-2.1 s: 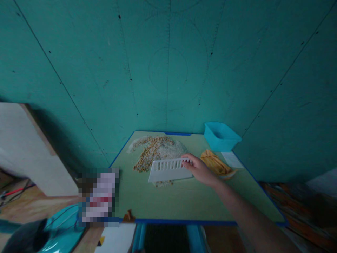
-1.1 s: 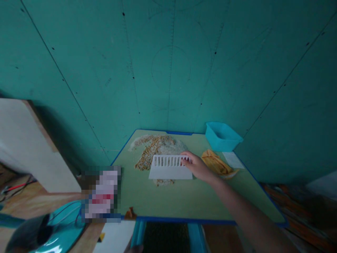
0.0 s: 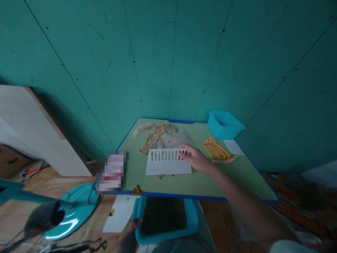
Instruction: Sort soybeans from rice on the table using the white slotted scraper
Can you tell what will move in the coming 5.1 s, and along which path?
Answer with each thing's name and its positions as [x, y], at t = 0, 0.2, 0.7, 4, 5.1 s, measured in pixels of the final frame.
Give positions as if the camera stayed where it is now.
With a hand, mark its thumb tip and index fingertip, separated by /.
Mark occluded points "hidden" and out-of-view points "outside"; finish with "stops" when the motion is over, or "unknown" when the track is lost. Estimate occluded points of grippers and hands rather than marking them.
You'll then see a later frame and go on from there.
white slotted scraper: [168, 162] [169, 164] [172, 169] [198, 164] [189, 170]
teal plastic tub of beans: [165, 218] [167, 216] [157, 217] hidden [168, 215]
left hand: [140, 205]/[145, 194] [142, 211]/[147, 200] [133, 217]/[135, 207] unknown
right hand: [180, 154]/[177, 151] [181, 158]/[178, 155] [184, 162]/[182, 159] [213, 165]/[211, 161] [205, 171]/[201, 167]

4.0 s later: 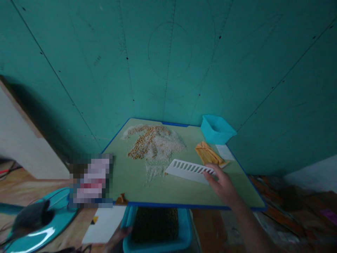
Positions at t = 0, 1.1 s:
white slotted scraper: [190, 171] [180, 178]
right hand: [205, 172]/[203, 168] [197, 179]/[193, 175]

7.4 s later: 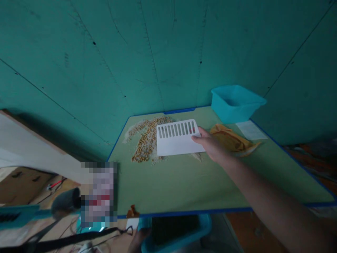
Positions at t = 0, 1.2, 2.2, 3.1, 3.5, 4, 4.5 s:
white slotted scraper: [179, 138] [181, 139] [179, 142] [171, 148] [168, 158] [164, 180] [166, 194]
teal plastic tub of beans: [175, 231] [190, 233] [180, 235] [175, 233] [180, 228] [178, 227] [179, 231]
left hand: [149, 228]/[149, 228] [161, 217]/[164, 211] [155, 228]/[156, 222] [149, 226]/[151, 218] [154, 222]/[153, 204] [151, 219]/[155, 203] [153, 228]/[157, 215]
right hand: [191, 139]/[189, 132] [194, 138]/[191, 132] [193, 142]/[191, 135] [186, 148]/[185, 142] [182, 157]/[181, 151] [182, 187]/[179, 181] [190, 202]/[184, 200]

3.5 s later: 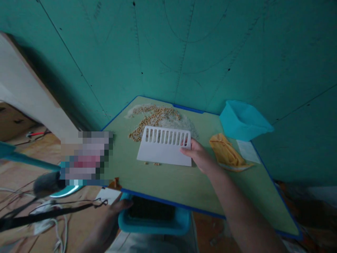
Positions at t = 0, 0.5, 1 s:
white slotted scraper: [165, 146] [156, 165] [153, 177]
left hand: [132, 199]/[135, 184] [130, 196]/[136, 184] [129, 204]/[136, 194]
right hand: [180, 150]/[180, 144] [171, 177]/[169, 170] [175, 192]/[168, 188]

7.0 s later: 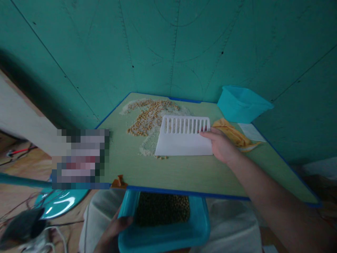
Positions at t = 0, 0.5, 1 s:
white slotted scraper: [184, 136] [182, 139] [176, 151]
right hand: [200, 133]/[199, 131] [199, 136]/[197, 132] [194, 149]/[191, 143]

